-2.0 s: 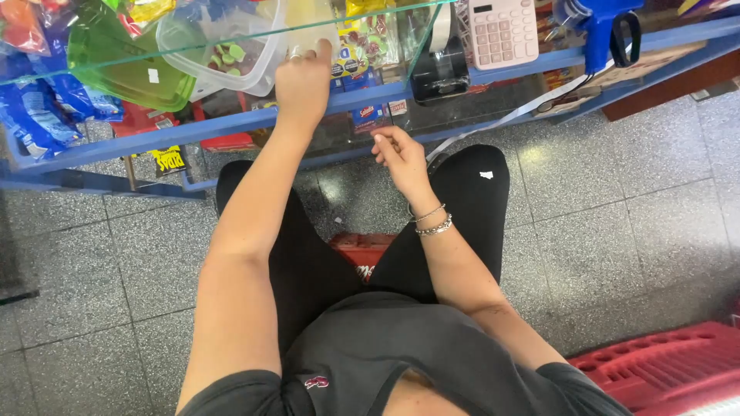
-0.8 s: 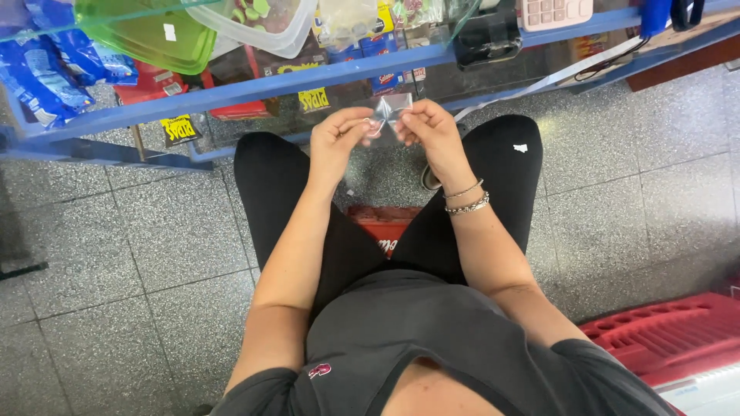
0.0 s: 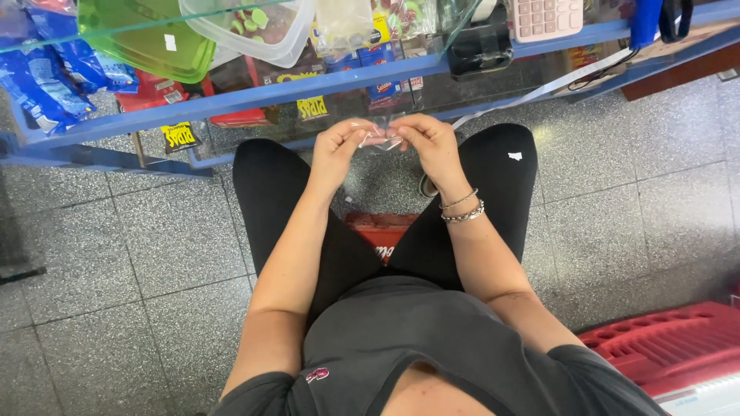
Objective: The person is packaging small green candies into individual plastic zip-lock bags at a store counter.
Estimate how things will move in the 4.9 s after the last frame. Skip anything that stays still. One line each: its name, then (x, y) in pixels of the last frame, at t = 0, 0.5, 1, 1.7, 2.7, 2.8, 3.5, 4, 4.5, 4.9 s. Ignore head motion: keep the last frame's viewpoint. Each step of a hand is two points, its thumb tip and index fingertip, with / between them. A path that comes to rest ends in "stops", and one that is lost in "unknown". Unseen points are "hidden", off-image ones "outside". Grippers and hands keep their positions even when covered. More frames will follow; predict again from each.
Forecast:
small clear plastic bag: (382, 134) (383, 121) (382, 125) (383, 124) (386, 133) (382, 132) (380, 118) (376, 121) (378, 125) (379, 133)
left hand: (369, 128)/(379, 124) (363, 127)/(370, 124) (361, 127)/(366, 123) (367, 133)/(371, 132) (369, 134)/(367, 118) (361, 130)/(364, 120) (373, 132)/(366, 124) (382, 135)/(377, 130) stops
right hand: (398, 128)/(394, 125) (402, 120)/(399, 119) (400, 124)/(396, 121) (404, 120)/(400, 118) (404, 119)/(403, 121) (399, 123)/(399, 121) (369, 146)/(378, 133) (373, 142)/(375, 137) (379, 143)/(381, 133) (388, 142)/(391, 134)

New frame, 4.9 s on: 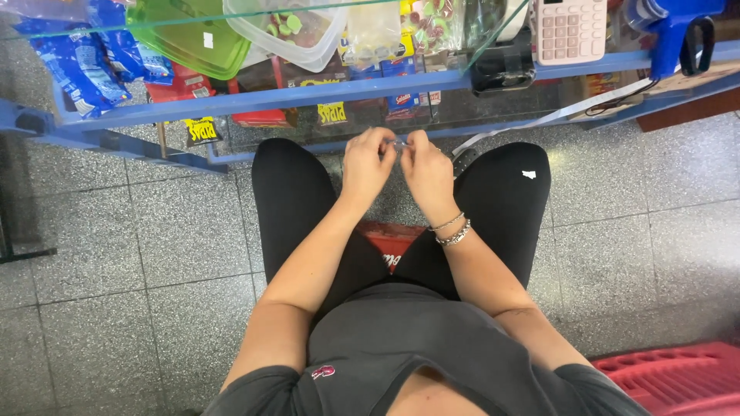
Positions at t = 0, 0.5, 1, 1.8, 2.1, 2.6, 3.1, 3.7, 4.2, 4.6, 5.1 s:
small clear plastic bag: (399, 143) (391, 144) (389, 147) (391, 148) (398, 146) (394, 154) (400, 151) (395, 161) (399, 157) (395, 161) (394, 163)
left hand: (392, 147)/(393, 141) (384, 141)/(382, 136) (381, 143)/(380, 141) (386, 147)/(384, 146) (389, 146)/(388, 143) (389, 149)/(390, 145) (391, 152)/(393, 150) (389, 153)/(390, 150) (391, 158)/(388, 158) (386, 156)/(383, 146) (389, 155)/(390, 154)
right hand: (408, 152)/(411, 145) (395, 152)/(401, 147) (390, 168)/(390, 166) (383, 174)/(385, 147) (395, 165)/(388, 149) (389, 172)/(391, 173) (391, 173)/(390, 162) (398, 181)/(398, 176) (387, 192)/(389, 162) (394, 180)/(396, 182) (391, 190)/(395, 182)

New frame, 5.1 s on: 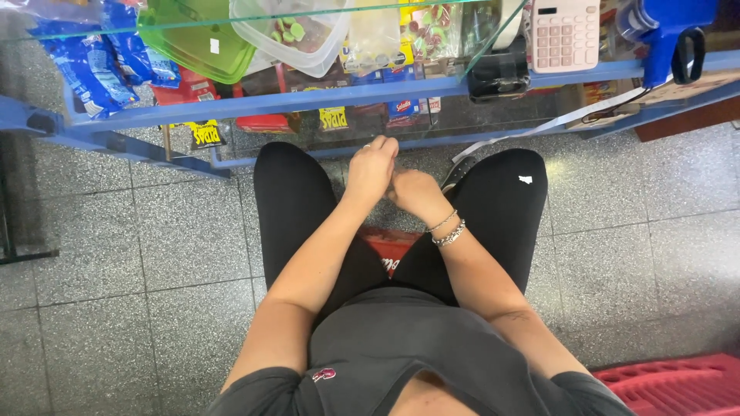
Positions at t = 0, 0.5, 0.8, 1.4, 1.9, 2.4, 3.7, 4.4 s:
small clear plastic bag: (394, 169) (392, 156) (371, 144) (397, 160) (401, 156) (395, 153) (398, 157) (394, 159)
left hand: (389, 161)/(390, 159) (381, 156)/(383, 152) (360, 136)/(361, 131) (391, 145)/(393, 141) (298, 76)/(306, 74) (279, 20)/(282, 16) (395, 165)/(397, 155) (387, 155)/(381, 150)
right hand: (391, 195)/(395, 187) (388, 183)/(389, 166) (407, 144)/(399, 134) (402, 147)/(399, 149) (404, 155)/(396, 147) (402, 140)/(400, 142) (402, 149)/(399, 151) (397, 154)/(392, 151)

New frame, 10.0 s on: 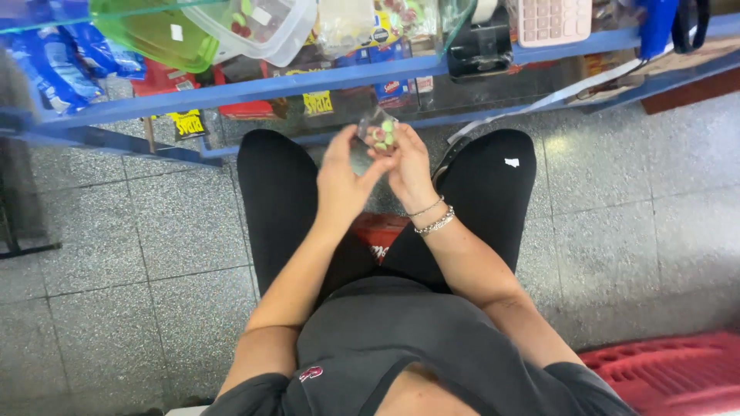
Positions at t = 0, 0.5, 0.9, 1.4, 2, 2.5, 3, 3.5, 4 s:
small clear plastic bag: (379, 131) (398, 122) (389, 118) (378, 129) (398, 119) (398, 121) (394, 122) (395, 125) (389, 127)
left hand: (392, 158)/(357, 127) (388, 131)/(391, 117) (381, 112)/(392, 104) (370, 118)/(375, 112) (333, 111)/(353, 115) (350, 124)/(365, 126) (339, 119)/(349, 118) (355, 118)/(382, 108) (375, 119)/(381, 112)
right hand: (395, 127)/(391, 131) (417, 123)/(409, 125) (396, 122)/(403, 103) (390, 121)/(388, 118) (420, 109)/(412, 114) (420, 112)/(412, 115) (416, 116)/(409, 119) (414, 117)/(407, 119) (408, 119)/(406, 112)

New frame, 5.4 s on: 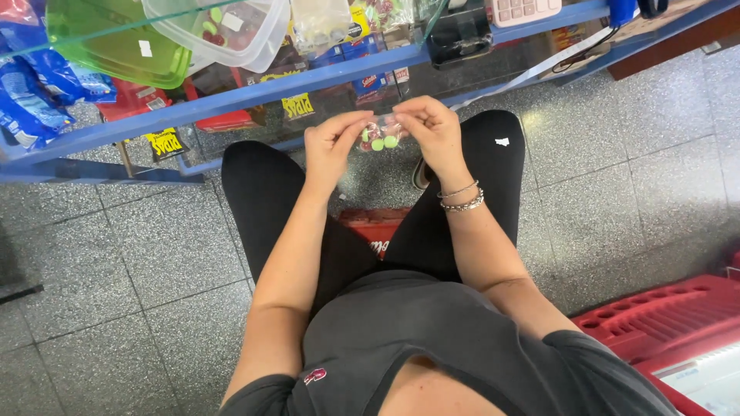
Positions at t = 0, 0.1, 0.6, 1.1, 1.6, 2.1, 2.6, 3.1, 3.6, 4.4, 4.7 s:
small clear plastic bag: (382, 133) (385, 138) (388, 137) (387, 135) (369, 120) (368, 118) (373, 119) (372, 119) (370, 116) (364, 109) (366, 108)
piece of clear tape: hidden hidden hidden hidden hidden hidden (477, 38) (479, 38) (486, 42) (373, 107) (373, 105)
left hand: (365, 122)/(372, 114) (367, 126)/(374, 119) (358, 126)/(369, 106) (370, 127)/(374, 122) (355, 117)/(359, 120) (352, 116)/(355, 116) (358, 118)/(362, 118) (357, 118)/(361, 117) (354, 117)/(359, 116) (345, 116)/(349, 111) (348, 118)/(350, 111)
right hand: (398, 116)/(397, 108) (399, 117)/(398, 110) (406, 121)/(400, 123) (408, 118)/(398, 122) (486, 38)/(486, 32) (481, 19)/(482, 41) (475, 45)/(476, 64) (470, 41)/(475, 56) (480, 55)/(482, 64) (366, 123)/(385, 80) (365, 119)/(386, 78)

